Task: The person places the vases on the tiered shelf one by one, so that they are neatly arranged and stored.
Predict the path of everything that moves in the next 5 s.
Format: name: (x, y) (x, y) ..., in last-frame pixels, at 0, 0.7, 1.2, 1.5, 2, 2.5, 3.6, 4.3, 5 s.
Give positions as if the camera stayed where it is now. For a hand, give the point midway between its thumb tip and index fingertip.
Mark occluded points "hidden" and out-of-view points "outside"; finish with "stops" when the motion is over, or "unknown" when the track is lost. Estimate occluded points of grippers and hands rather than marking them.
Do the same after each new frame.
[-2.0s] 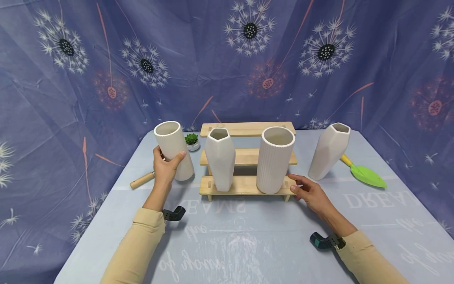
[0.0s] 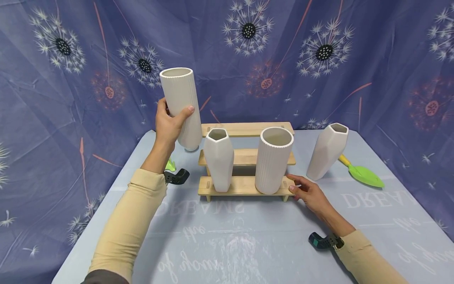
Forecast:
white ribbed cylindrical vase: (182, 108) (193, 97) (203, 95) (208, 94) (214, 95) stops
left hand: (182, 100) (193, 92) (203, 91) (207, 91) (213, 92) (214, 93) (215, 93) (212, 95) (196, 109)

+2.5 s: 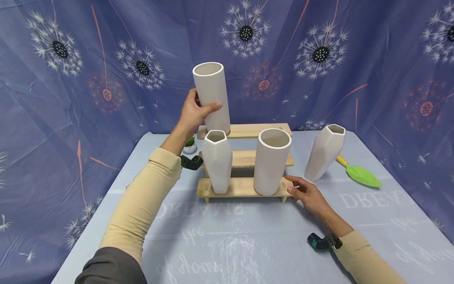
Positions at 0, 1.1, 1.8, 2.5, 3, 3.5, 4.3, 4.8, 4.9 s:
left hand: (212, 95) (213, 95) (210, 97) (195, 111) (187, 125) (183, 142) (192, 170) (198, 183) (199, 184)

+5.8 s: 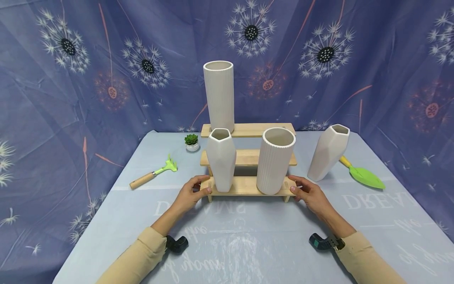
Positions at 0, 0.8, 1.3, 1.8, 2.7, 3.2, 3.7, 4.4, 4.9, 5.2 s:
right hand: (291, 184) (291, 184) (295, 184) (306, 180) (334, 171) (340, 162) (337, 158) (333, 156) stops

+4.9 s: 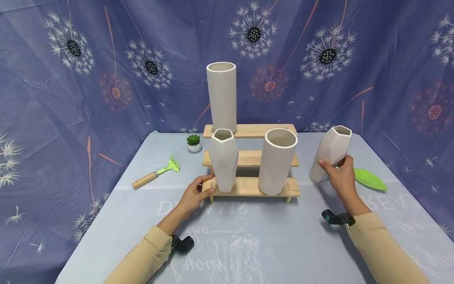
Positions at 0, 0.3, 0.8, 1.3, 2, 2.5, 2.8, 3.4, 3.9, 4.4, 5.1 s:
white faceted vase: (331, 154) (331, 154) (331, 154) (335, 154) (337, 137) (336, 128) (336, 123) (334, 112) (329, 104) (321, 98) (306, 93)
right hand: (334, 157) (333, 157) (333, 157) (335, 157) (338, 139) (336, 130) (335, 125) (332, 115) (326, 106) (318, 100) (303, 97)

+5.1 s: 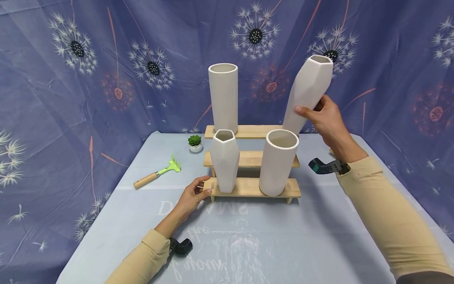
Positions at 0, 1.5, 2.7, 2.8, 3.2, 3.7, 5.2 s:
white faceted vase: (307, 95) (286, 93) (280, 96) stops
right hand: (304, 98) (284, 96) unknown

